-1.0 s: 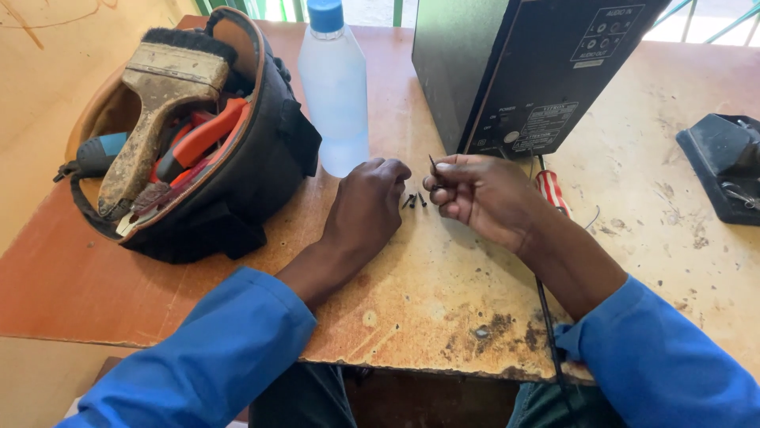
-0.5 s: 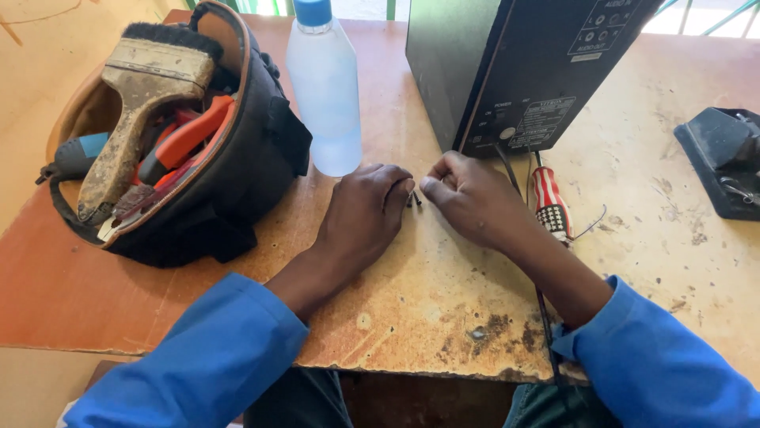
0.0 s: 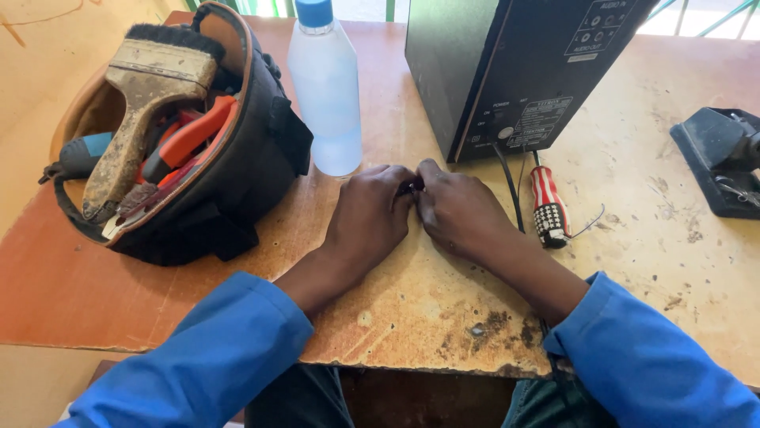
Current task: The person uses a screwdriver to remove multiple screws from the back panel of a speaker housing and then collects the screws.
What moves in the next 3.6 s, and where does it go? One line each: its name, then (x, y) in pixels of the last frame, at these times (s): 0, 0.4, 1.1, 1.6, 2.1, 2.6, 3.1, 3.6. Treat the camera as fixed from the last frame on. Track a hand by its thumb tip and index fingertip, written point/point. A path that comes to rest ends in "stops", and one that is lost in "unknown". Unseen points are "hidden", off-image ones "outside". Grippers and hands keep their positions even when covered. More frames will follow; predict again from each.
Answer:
small black screw: (416, 185) hidden hidden (450, 167) hidden hidden hidden hidden
small black screw: hidden hidden hidden (422, 201) (422, 195) (428, 160) hidden hidden
left hand: (407, 195)/(415, 183) (414, 181)/(414, 169) (399, 180)/(408, 168) (411, 200)/(425, 192) (404, 197)/(414, 177) (422, 166)/(417, 152) (400, 178)/(414, 159) (373, 181)/(406, 167)
right hand: (426, 196)/(425, 187) (415, 199)/(424, 184) (424, 189)/(429, 175) (450, 158)/(439, 167) (441, 197)/(425, 184) (445, 165)/(433, 175) (457, 139)/(439, 157) (544, 153)/(570, 176)

